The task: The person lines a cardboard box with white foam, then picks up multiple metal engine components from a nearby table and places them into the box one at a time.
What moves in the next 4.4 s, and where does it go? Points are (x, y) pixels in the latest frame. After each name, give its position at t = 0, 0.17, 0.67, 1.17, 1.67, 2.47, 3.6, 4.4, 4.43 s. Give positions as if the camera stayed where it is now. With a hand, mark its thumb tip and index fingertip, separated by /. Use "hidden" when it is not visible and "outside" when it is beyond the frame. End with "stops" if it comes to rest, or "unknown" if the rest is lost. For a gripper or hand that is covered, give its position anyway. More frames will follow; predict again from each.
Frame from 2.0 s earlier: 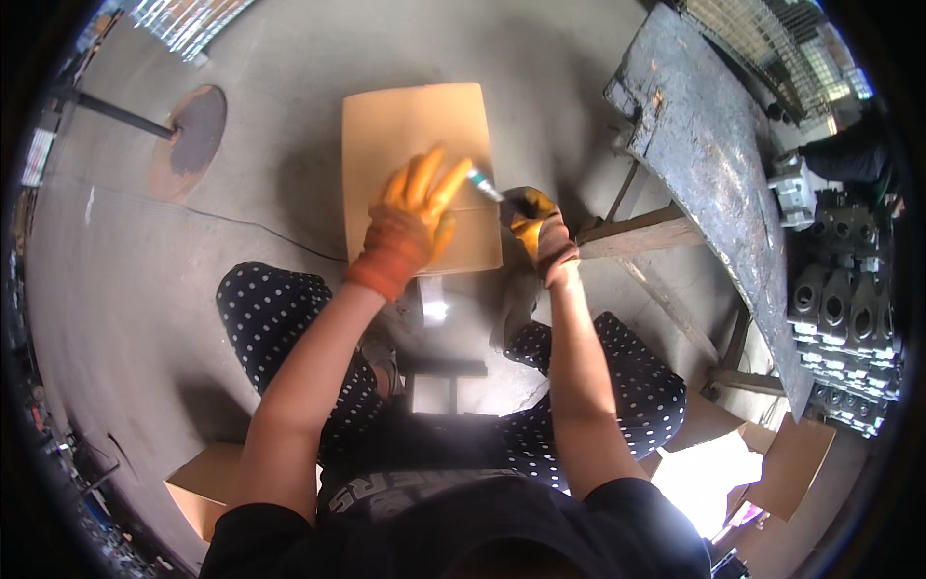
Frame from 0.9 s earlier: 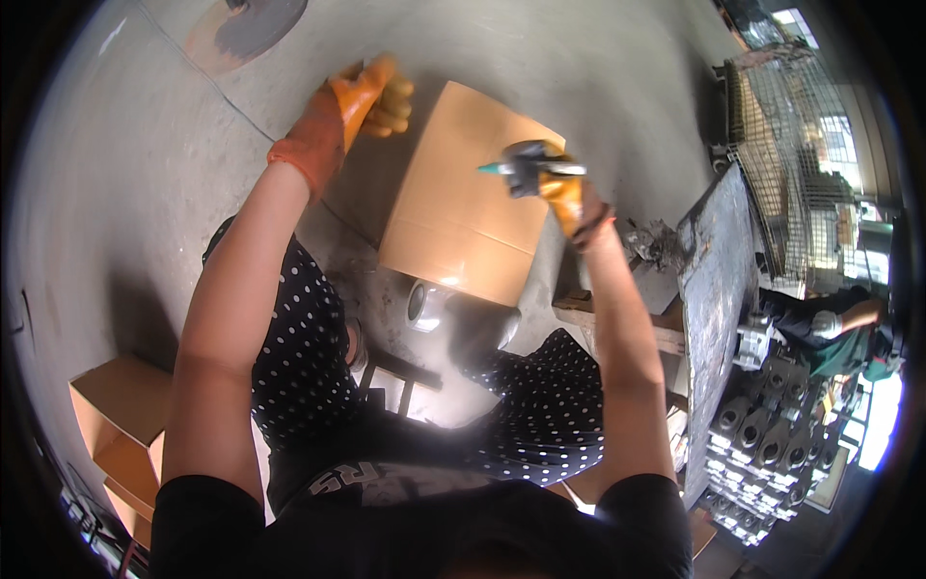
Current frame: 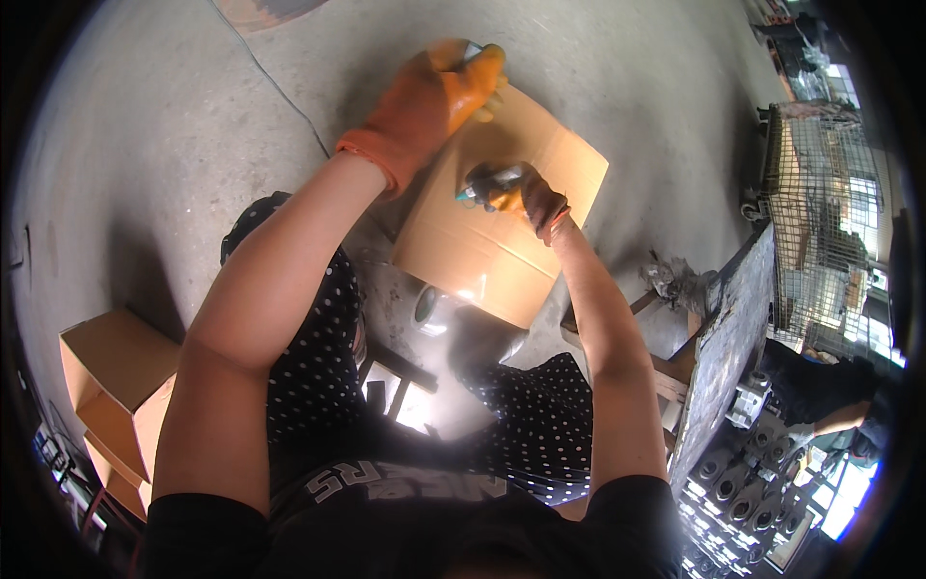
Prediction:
green marker pen: (491, 179) (491, 176) (507, 180) (503, 164) (495, 155) (533, 160) (654, 433) (553, 466) (553, 466)
left hand: (502, 64)/(496, 80) (503, 64)/(492, 80) (497, 68)/(495, 83) (500, 72)/(500, 78) (498, 66)/(499, 72) (498, 74)/(503, 78) (613, 307)/(628, 296) (503, 123)/(506, 121) (509, 126)/(511, 124)
right hand: (486, 190)/(475, 177) (495, 177)/(480, 169) (514, 195)/(510, 162) (525, 178)/(504, 159) (520, 173)/(508, 151) (545, 152)/(532, 142) (623, 400)/(635, 385) (558, 476)/(562, 472) (560, 491)/(567, 488)

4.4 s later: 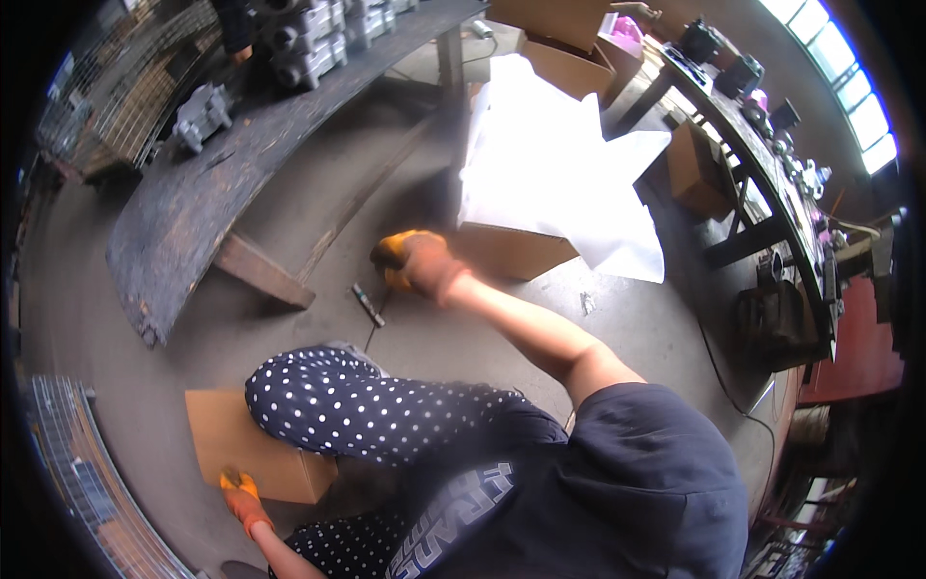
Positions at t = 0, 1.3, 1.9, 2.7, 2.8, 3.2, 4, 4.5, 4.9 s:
open cardboard box: hidden outside outside (199, 475) (201, 471) (217, 484) (234, 440) (223, 477) (243, 456)
left hand: (221, 472)/(221, 463) outside outside (193, 546)/(200, 564) (202, 538)/(204, 549) outside/(229, 569) (261, 548)/(251, 544) (252, 516)/(219, 517) (253, 511)/(217, 510)
right hand: (390, 273)/(391, 254) (248, 358)/(240, 351) outside (191, 388)/(185, 393) (190, 391)/(186, 397) (226, 377)/(208, 373) (247, 305)/(242, 302) (219, 471)/(207, 463) (289, 475)/(269, 487)

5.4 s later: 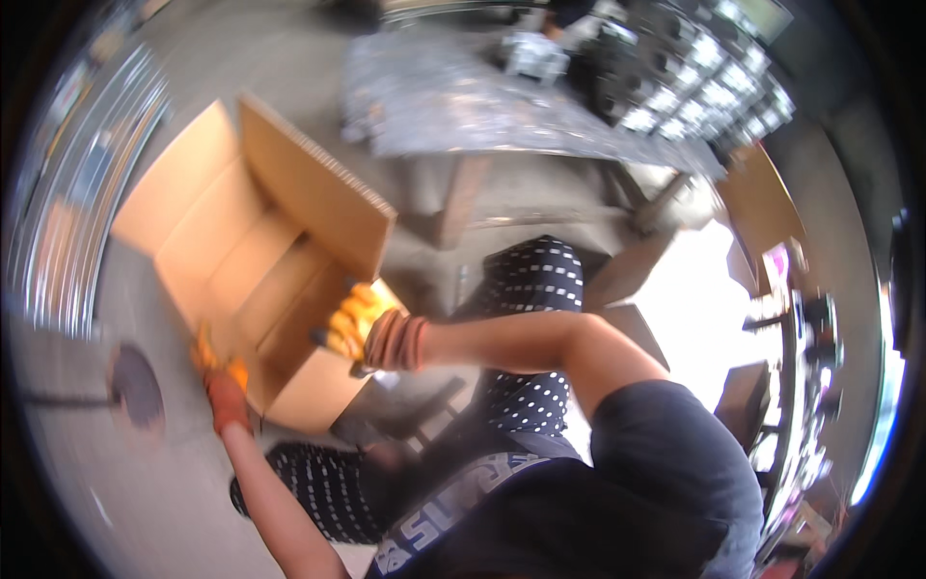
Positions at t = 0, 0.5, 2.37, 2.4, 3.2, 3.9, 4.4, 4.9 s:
open cardboard box: (268, 268) (247, 289) (248, 299) stops
white foam sheet: (692, 304) (692, 304) (609, 193) (572, 175) (400, 210) (204, 287) (321, 287) (243, 286)
left hand: (231, 358)/(207, 320) (209, 339)/(193, 301) outside outside (43, 357)/(41, 349) (83, 485)/(72, 477) (121, 483)/(118, 484) (140, 464)/(139, 466)
right hand: (352, 356)/(343, 335) (589, 258)/(611, 257) (603, 347)/(600, 332) (602, 348)/(600, 334) (672, 279)/(671, 262) (382, 163)/(368, 146) (610, 31)/(618, 11) (303, 269)/(266, 234)

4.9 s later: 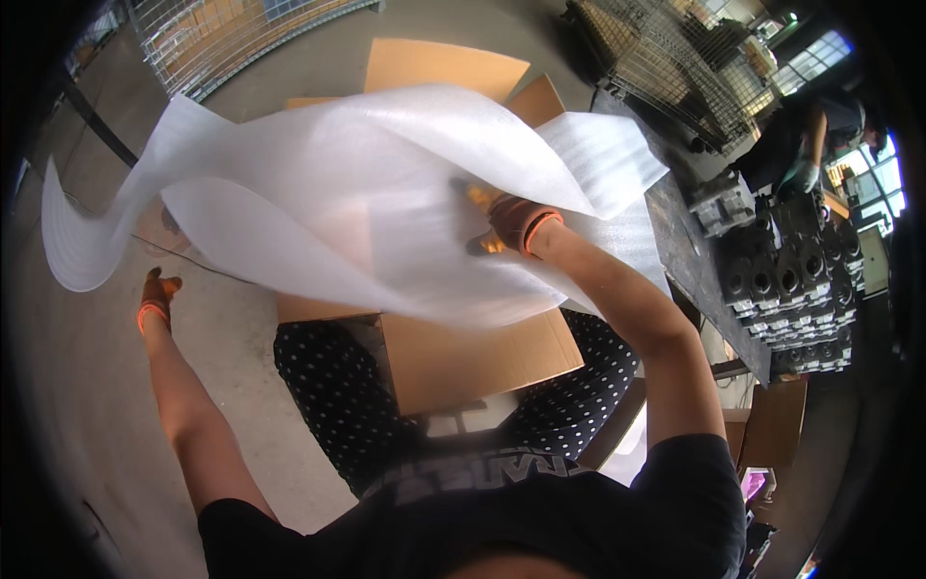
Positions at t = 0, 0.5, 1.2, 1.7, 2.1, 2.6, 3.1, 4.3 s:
white foam sheet: (398, 206) (391, 211) (359, 224) (350, 239) (342, 217) (359, 225) (370, 220) (365, 188)
left hand: (147, 264)/(144, 265) (417, 232)/(424, 178) (411, 211)/(421, 174) (387, 201)/(378, 186) (435, 215)/(434, 182) (408, 216)/(404, 209) (419, 204)/(397, 179) (411, 217)/(405, 202)
right hand: (478, 240)/(466, 188) (457, 281)/(416, 239) (452, 269)/(406, 238) (495, 238)/(491, 222) (422, 275)/(410, 263) (456, 223)/(461, 221) (471, 244)/(475, 241) (470, 258)/(462, 247)

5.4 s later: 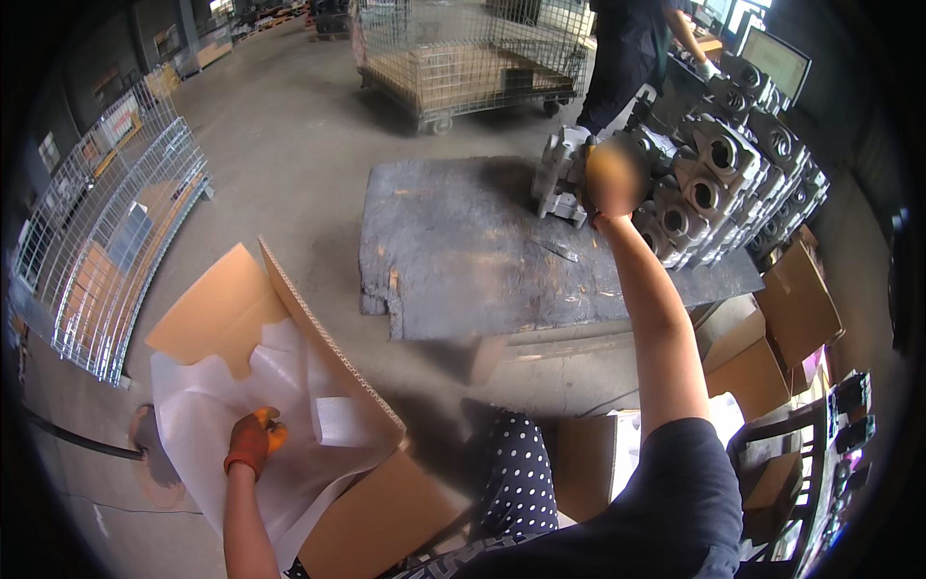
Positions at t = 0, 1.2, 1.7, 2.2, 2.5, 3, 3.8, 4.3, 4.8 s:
white foam sheet: (253, 427) (253, 427) (253, 427) (253, 427) (258, 462) (254, 459) (252, 452) (246, 447) (246, 447)
metal engine component: (567, 159) (525, 269) (283, 390) (192, 372) (267, 377) (271, 385) (264, 396) stops
left hand: (280, 431)/(275, 419) (451, 334)/(467, 243) (242, 421)/(235, 350) (175, 414)/(151, 398) (225, 448)/(182, 435) (214, 458)/(184, 453) (358, 534)/(336, 485) (341, 512)/(325, 501) (353, 546)/(332, 505)
right hand: (591, 176)/(593, 140) (595, 301)/(582, 207) (348, 351)/(295, 274) (181, 334)/(173, 347) (256, 353)/(257, 356) (266, 364)/(275, 374) (389, 426)/(381, 418) (403, 471)/(391, 461) (581, 226)/(590, 182)

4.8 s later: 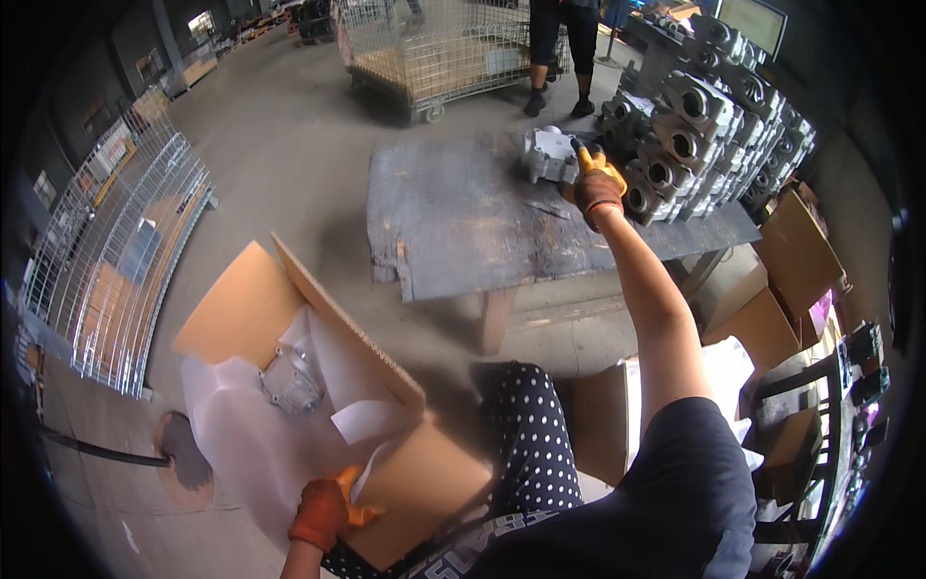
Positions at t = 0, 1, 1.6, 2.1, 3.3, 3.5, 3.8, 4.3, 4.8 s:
metal engine component: (291, 379) (291, 379) (291, 379) (291, 379) (326, 339) (333, 336) (344, 339) (360, 354) (362, 349)
metal engine component: (553, 155) (559, 139) (425, 232) (186, 353) (282, 382) (291, 375) stops
left hand: (378, 512)/(356, 472) (292, 450)/(287, 435) (354, 346)/(320, 294) (148, 398)/(157, 368) (316, 355)/(314, 343) (328, 351)/(324, 342) (337, 353)/(329, 364) (362, 381)/(370, 388) (336, 373)/(349, 374)
right hand: (572, 187)/(577, 145) (577, 162)/(587, 142) (510, 255)/(466, 245) (300, 382)/(294, 369) (351, 369)/(332, 343) (354, 375)/(336, 346) (366, 373)/(350, 349) (329, 347)/(337, 340) (320, 349)/(330, 334)

